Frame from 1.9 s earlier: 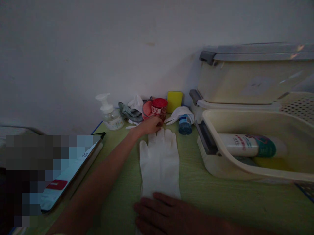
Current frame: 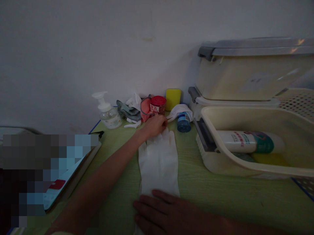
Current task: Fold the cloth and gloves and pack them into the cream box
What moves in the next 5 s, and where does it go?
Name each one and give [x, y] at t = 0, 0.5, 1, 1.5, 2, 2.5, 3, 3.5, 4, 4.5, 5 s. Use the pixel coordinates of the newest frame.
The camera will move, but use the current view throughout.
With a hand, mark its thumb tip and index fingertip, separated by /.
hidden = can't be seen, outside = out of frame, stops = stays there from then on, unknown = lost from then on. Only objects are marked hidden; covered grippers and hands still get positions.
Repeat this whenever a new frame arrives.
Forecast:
left hand: [163, 125]/[165, 126] [163, 125]/[167, 123] [165, 124]/[168, 126] [170, 131]/[171, 132] [170, 129]/[171, 131] [170, 131]/[170, 132] [170, 131]/[172, 131] [171, 128]/[174, 131] [164, 133]/[168, 135] [142, 199]/[143, 209] outside
right hand: outside/[136, 217] [149, 234]/[137, 216] outside/[137, 217] outside/[136, 219] outside/[137, 218] outside/[137, 217] outside/[136, 219] outside/[137, 217] outside/[137, 223] outside outside

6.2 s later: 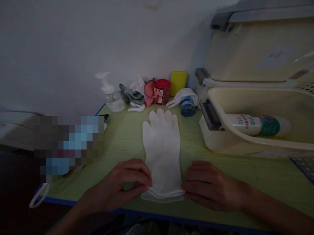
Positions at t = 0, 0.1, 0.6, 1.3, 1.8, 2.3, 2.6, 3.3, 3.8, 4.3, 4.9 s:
left hand: [150, 186]/[151, 192] [149, 189]/[151, 194] [145, 201]/[150, 202] [152, 212]/[152, 198] [179, 178]/[181, 148] [179, 188]/[182, 151] [179, 186]/[179, 147] [177, 186]/[180, 149] [149, 130]/[146, 119] [150, 133]/[142, 112] [148, 135]/[150, 120]
right hand: [185, 190]/[185, 192] [185, 191]/[185, 194] [182, 199]/[187, 198] [184, 205]/[186, 197] [187, 177]/[189, 181] [186, 174]/[189, 179] [186, 187]/[180, 183] [184, 209]/[184, 206] [183, 201]/[184, 202] [181, 199]/[182, 201] [181, 199]/[183, 202]

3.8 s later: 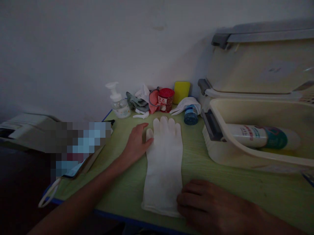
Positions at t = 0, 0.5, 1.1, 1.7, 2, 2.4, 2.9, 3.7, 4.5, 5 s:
left hand: [152, 137]/[149, 126] [152, 140]/[146, 120] [150, 143]/[154, 127] [149, 146]/[157, 132] [148, 146]/[157, 133] [153, 141]/[158, 135] [149, 149]/[153, 151] [157, 148]/[160, 148] [163, 153]/[164, 154] unknown
right hand: [184, 213]/[185, 215] [182, 212]/[183, 214] [182, 211]/[184, 214] [172, 133]/[160, 129] [160, 124]/[154, 124] [154, 132]/[154, 129] [153, 132]/[155, 128] [154, 131]/[155, 128] [156, 124]/[156, 127] [146, 193]/[154, 194]

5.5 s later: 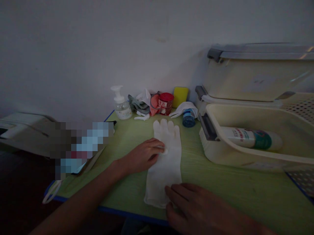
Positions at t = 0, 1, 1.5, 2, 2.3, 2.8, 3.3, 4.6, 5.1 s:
stacked pair of white rubber gloves: [166, 162] [166, 165] [168, 187] [164, 171] [167, 153] [168, 152] [168, 152] [167, 184] [168, 185]
left hand: [157, 153]/[166, 155] [155, 167]/[167, 156] [148, 198]/[164, 181] unknown
right hand: [173, 206]/[170, 209] [172, 224]/[161, 211] unknown

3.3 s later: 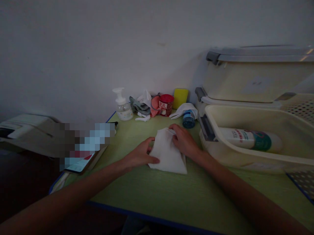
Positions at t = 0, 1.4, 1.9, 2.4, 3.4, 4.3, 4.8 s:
stacked pair of white rubber gloves: [168, 153] [167, 184] [167, 185] [166, 172] [169, 156] stops
left hand: [161, 162]/[159, 142] [153, 186]/[160, 176] [147, 190]/[163, 182] [138, 182]/[155, 167] [157, 158]/[155, 139] stops

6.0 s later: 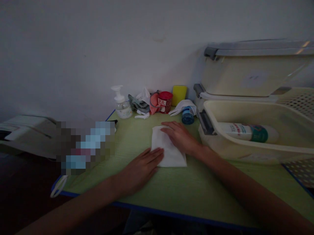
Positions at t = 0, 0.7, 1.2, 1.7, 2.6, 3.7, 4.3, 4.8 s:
stacked pair of white rubber gloves: [169, 148] [165, 142] [161, 131] [170, 174] [166, 151] stops
left hand: [155, 166]/[165, 156] [156, 156]/[163, 152] [150, 109]/[152, 106] [159, 137]/[156, 132] [159, 131]/[166, 130] [178, 160]/[172, 134] [178, 165]/[177, 136] [168, 140]/[170, 141]
right hand: [169, 132]/[160, 131] [181, 151]/[176, 154] [181, 114]/[176, 113] [194, 138]/[187, 139] [173, 132]/[169, 133] [179, 162]/[176, 164] [185, 149]/[181, 143] [184, 151]/[180, 149]

